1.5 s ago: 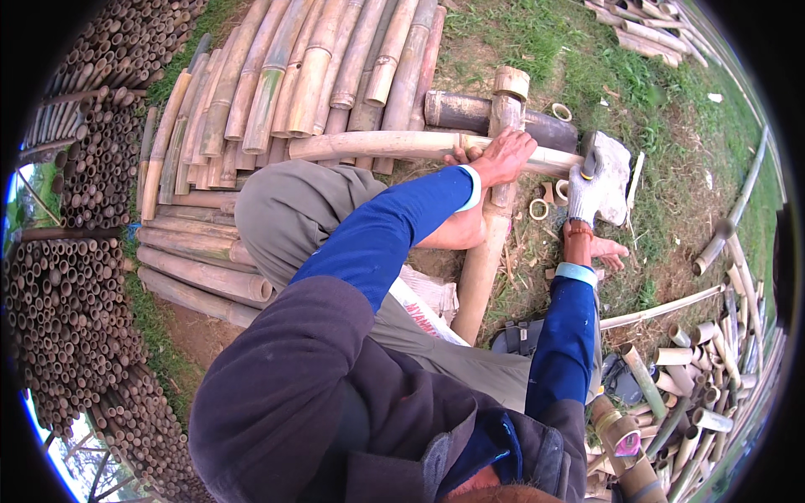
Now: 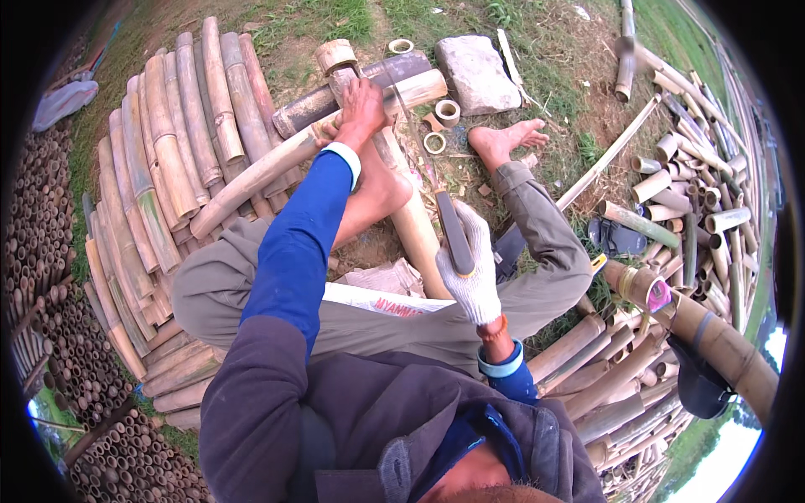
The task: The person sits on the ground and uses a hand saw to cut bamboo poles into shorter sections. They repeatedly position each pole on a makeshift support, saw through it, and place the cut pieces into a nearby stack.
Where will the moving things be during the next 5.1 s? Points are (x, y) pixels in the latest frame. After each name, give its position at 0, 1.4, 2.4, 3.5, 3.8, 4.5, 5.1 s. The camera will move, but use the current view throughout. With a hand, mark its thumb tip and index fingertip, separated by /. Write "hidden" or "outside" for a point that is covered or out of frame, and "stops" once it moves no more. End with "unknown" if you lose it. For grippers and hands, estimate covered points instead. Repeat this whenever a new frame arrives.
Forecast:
hand saw with yellow and black handle: (431, 180) (417, 119) (396, 76) (398, 72) (436, 180) (422, 129) (409, 107)
left hand: (389, 120)/(378, 95) (383, 112)/(378, 86) (387, 109)/(378, 82) (381, 104)/(375, 82) (379, 115)/(371, 89) (383, 111)/(373, 87) (383, 118)/(376, 91)
right hand: (440, 250)/(457, 207) (429, 182)/(442, 141) (403, 126)/(416, 93) (400, 118)/(414, 89) (463, 269)/(470, 225) (444, 203)/(451, 163) (421, 161)/(431, 126)

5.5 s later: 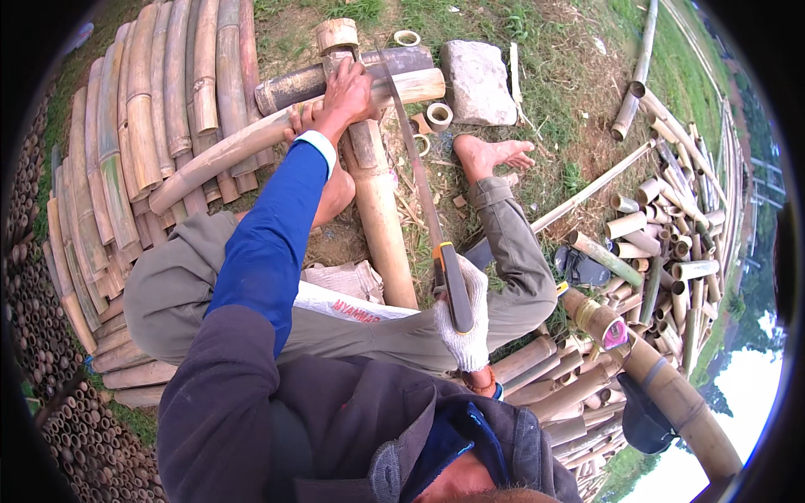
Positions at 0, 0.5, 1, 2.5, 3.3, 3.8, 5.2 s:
hand saw with yellow and black handle: (428, 204) (419, 179) (409, 146) (395, 72) (422, 199) (410, 150) (408, 153)
right hand: (439, 299)/(456, 255) (437, 273)/(447, 234) (422, 236)/(437, 194) (401, 129)/(417, 97) (433, 286)/(447, 245) (413, 221)/(429, 181) (416, 220)/(430, 182)

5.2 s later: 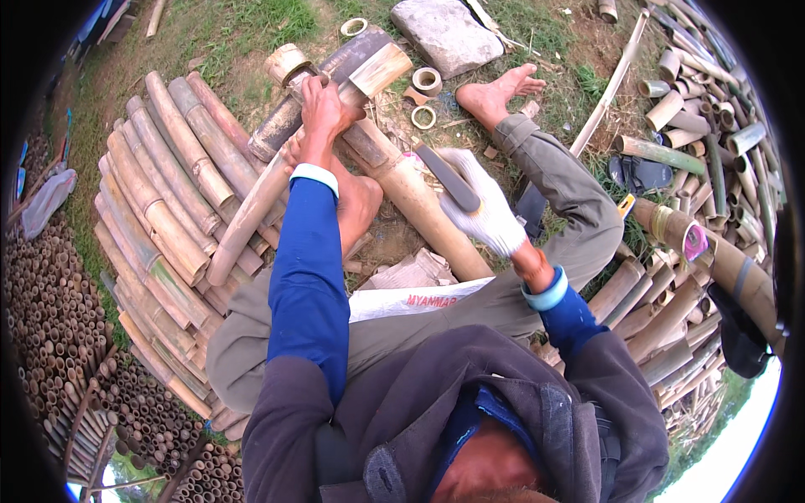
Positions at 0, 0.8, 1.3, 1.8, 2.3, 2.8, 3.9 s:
hand saw with yellow and black handle: (402, 138) (377, 91) (366, 81) (374, 105) (385, 120) (391, 118) (440, 166)
right hand: (442, 197)/(438, 154) (401, 151)/(400, 114) (391, 139)/(392, 102) (400, 159)/(403, 120) (424, 177)/(420, 137) (416, 180)/(417, 140) (483, 250)/(480, 207)

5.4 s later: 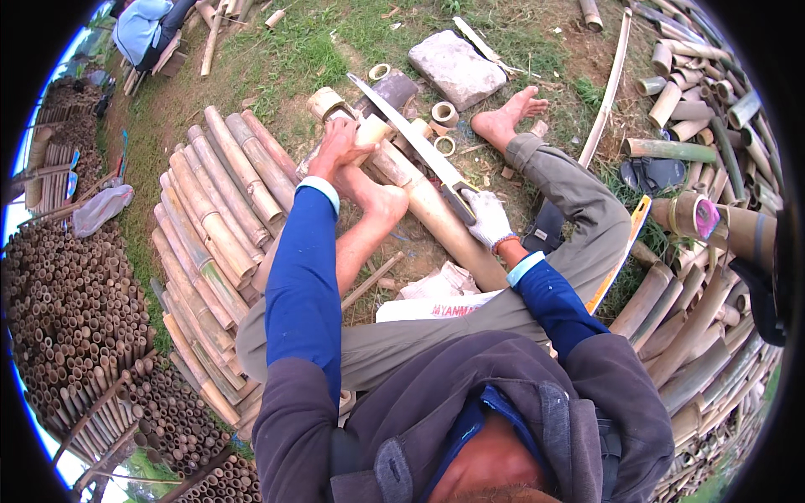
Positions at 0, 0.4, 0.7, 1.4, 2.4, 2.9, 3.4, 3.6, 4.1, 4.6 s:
short tan bamboo section: (314, 176) (315, 198) (317, 208) (324, 236) (204, 283) (202, 275) (200, 272) (195, 274) (191, 273) (199, 234)
hand saw with yellow and black handle: (421, 145) (425, 149) (424, 163) hidden (427, 154) stops
left hand: (376, 146)/(357, 125) (267, 227)/(260, 202) (325, 225)/(299, 206) (340, 238)/(314, 230) (198, 296)/(184, 302) (250, 315)/(252, 323) (231, 321)/(250, 313) (230, 324)/(252, 314) (232, 308)/(243, 309) (248, 265)/(235, 268)
right hand: (470, 215)/(465, 193) (481, 210)/(478, 197) (458, 217)/(452, 196) (469, 219)/(460, 200) (486, 215)/(482, 198) (505, 205)/(494, 188) (645, 198)/(654, 155) (653, 194)/(655, 156) (512, 203)/(517, 190) (516, 225)/(521, 212)

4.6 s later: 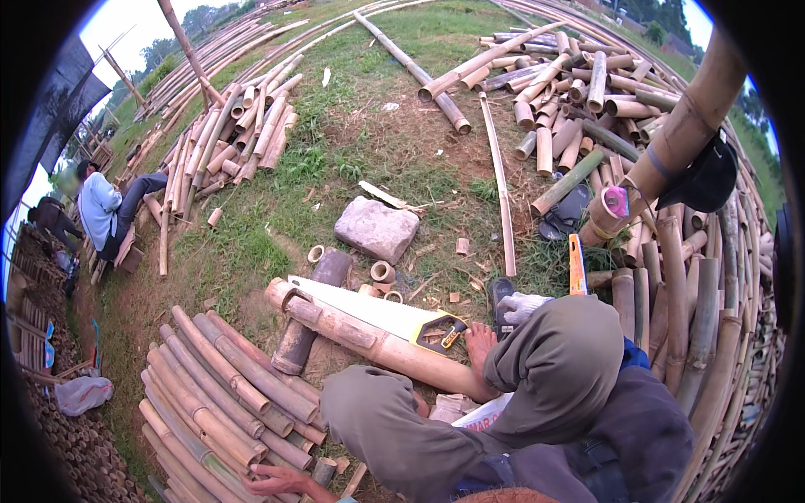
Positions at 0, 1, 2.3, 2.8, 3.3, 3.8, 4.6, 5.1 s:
long greyish bamboo pole: (405, 60) (401, 88) (388, 106) stops
long tan bamboo pole: (491, 54) (491, 54) (491, 54) (491, 54) (445, 104) (403, 150) (381, 207) (386, 202)
left hand: (249, 459)/(236, 465) (346, 359)/(344, 354) (330, 322)/(325, 310) (426, 99)/(405, 82) (400, 129)/(398, 142) (292, 318)/(295, 308) (317, 368)/(290, 352) (316, 374)/(298, 360)
right hand: (476, 336)/(474, 323) (458, 133)/(474, 123) (457, 173)/(457, 160) (452, 175)/(452, 161) (457, 173)/(457, 160) (456, 222)/(450, 212) (437, 326)/(424, 317) (444, 356)/(435, 352)

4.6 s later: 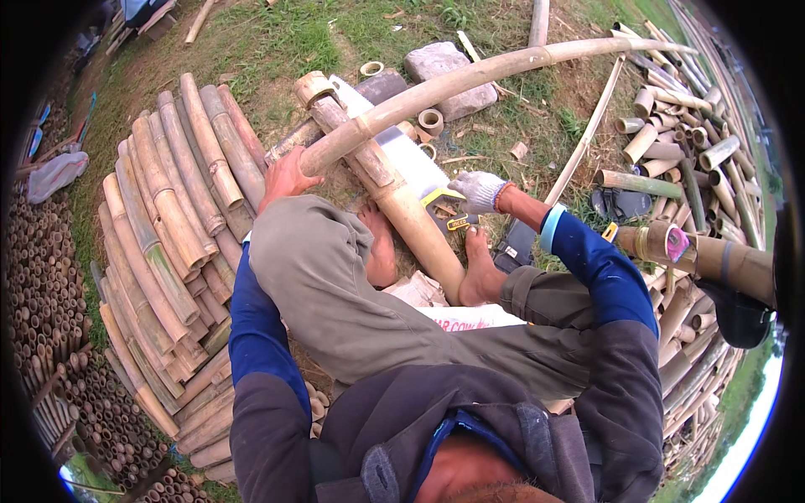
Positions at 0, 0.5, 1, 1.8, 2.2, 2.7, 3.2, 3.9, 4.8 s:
hand saw with yellow and black handle: (405, 157) (408, 169) (423, 162) (498, 254) (501, 306) (569, 162) (587, 143) (612, 172) (666, 198)
thin bamboo measuring stick: hidden hidden hidden hidden hidden hidden (303, 314) (253, 102) (428, 67)
left hand: (322, 179)/(304, 150) (318, 185)/(307, 162) (327, 181)/(312, 152) (321, 176)/(311, 145) (327, 175)/(317, 145) (301, 219)/(287, 198) (306, 323)/(292, 309) (260, 185)/(250, 176) (404, 57)/(419, 60)
right hand: (462, 209)/(454, 192) (445, 239)/(440, 229) (457, 225)/(451, 215) (544, 330)/(539, 282) (549, 374)/(556, 340) (636, 259)/(639, 244) (640, 220)/(632, 204) (625, 231)/(606, 221) (629, 292)/(618, 254)

